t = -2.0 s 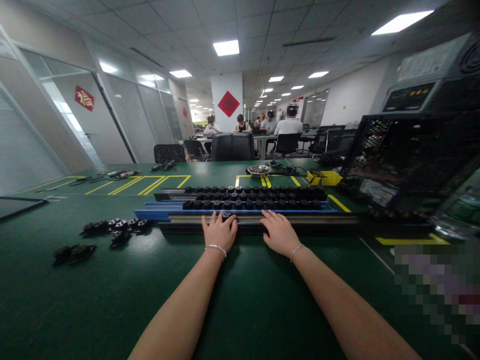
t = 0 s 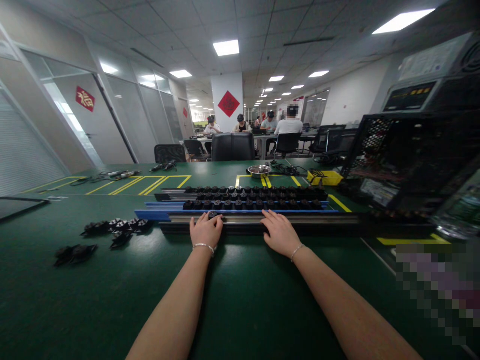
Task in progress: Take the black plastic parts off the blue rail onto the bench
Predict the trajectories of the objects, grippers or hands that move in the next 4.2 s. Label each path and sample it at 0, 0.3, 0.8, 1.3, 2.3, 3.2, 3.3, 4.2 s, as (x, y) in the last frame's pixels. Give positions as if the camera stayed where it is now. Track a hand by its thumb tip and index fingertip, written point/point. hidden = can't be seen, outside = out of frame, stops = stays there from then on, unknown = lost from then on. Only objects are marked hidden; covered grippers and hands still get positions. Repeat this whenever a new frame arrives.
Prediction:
black plastic part: (213, 214) (212, 214) (209, 214) (208, 214) (203, 214) (198, 214) (197, 214) (192, 214)
left hand: (219, 219)/(221, 216) (217, 219)/(219, 216) (214, 218)/(218, 216) (212, 218)/(217, 217) (207, 217)/(212, 217) (202, 216)/(206, 216) (202, 216)/(206, 216) (197, 216)/(200, 216)

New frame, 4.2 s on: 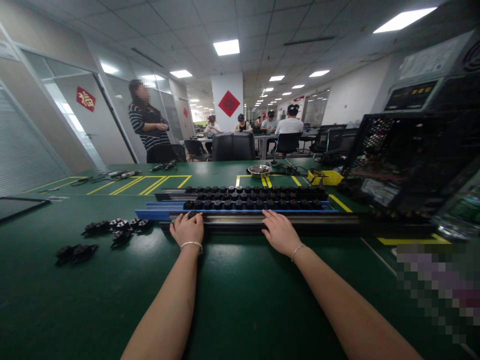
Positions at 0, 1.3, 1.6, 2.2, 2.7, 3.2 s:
black plastic part: (192, 214) (185, 214) (183, 214) (178, 214) (176, 214) (173, 215)
left hand: (197, 215)/(200, 216) (190, 214)/(192, 215) (188, 214)/(190, 214) (184, 213)/(186, 214) (181, 213)/(181, 213) (178, 215)/(181, 215)

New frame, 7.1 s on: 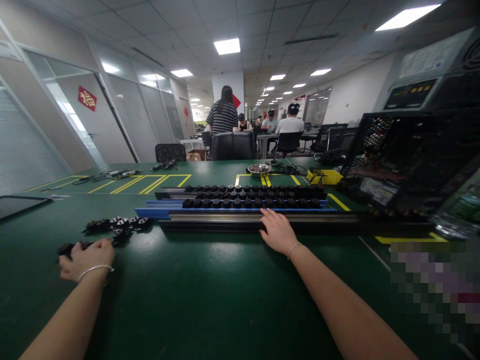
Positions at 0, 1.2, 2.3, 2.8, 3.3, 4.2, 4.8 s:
black plastic part: hidden (358, 213) (357, 213) (355, 212) (352, 212) (348, 213) (338, 212)
left hand: (108, 235)/(105, 236) (224, 227)/(223, 218) stops
right hand: (262, 230)/(260, 224) (349, 214)/(367, 206) (347, 214)/(363, 207) (346, 216)/(357, 207) (345, 213)/(354, 207) (339, 214)/(351, 209) (330, 213)/(339, 209)

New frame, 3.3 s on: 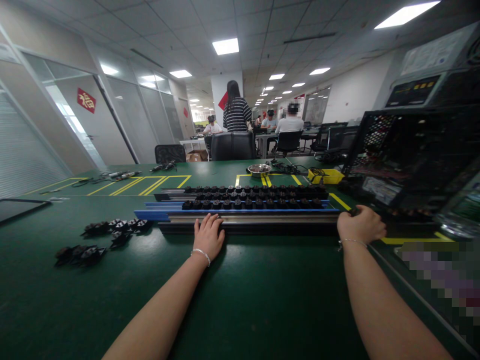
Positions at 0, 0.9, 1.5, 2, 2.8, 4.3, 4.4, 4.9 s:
black plastic part: (355, 212) (351, 213) (340, 212) (335, 212) (328, 212) (318, 213) (317, 213) (313, 214)
right hand: (347, 213)/(357, 207) (342, 214)/(354, 209) (332, 213)/(341, 209) (327, 213)/(335, 211) (321, 214)/(328, 208) (312, 214)/(317, 211) (310, 214)/(315, 211) (305, 214)/(311, 211)

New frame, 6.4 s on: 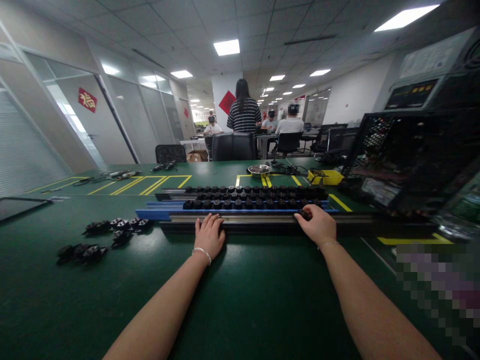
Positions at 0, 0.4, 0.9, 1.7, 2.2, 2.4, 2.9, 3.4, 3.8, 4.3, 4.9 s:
black plastic part: (306, 214) (304, 214) (302, 214) (298, 214) (295, 214) (295, 214) (290, 215) (287, 215) (286, 215) (284, 215) (281, 214)
right hand: (297, 214)/(303, 212) (295, 215)/(301, 213) (292, 215)/(299, 212) (289, 216)/(296, 212) (287, 216)/(294, 213) (285, 216)/(292, 213) (281, 216)/(288, 213) (278, 215)/(284, 213) (277, 217)/(283, 212) (276, 217)/(282, 212) (274, 218)/(279, 213)

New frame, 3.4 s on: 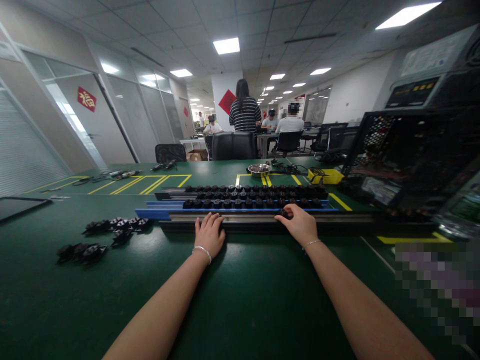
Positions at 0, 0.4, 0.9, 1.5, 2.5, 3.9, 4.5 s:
black plastic part: (287, 214) (286, 214) (284, 214) (281, 214) (275, 214) (268, 216) (265, 216)
right hand: (277, 214)/(284, 212) (276, 216)/(283, 212) (276, 216)/(282, 212) (274, 218)/(279, 212) (273, 218)/(277, 212) (268, 220)/(269, 213) (269, 220)/(268, 212)

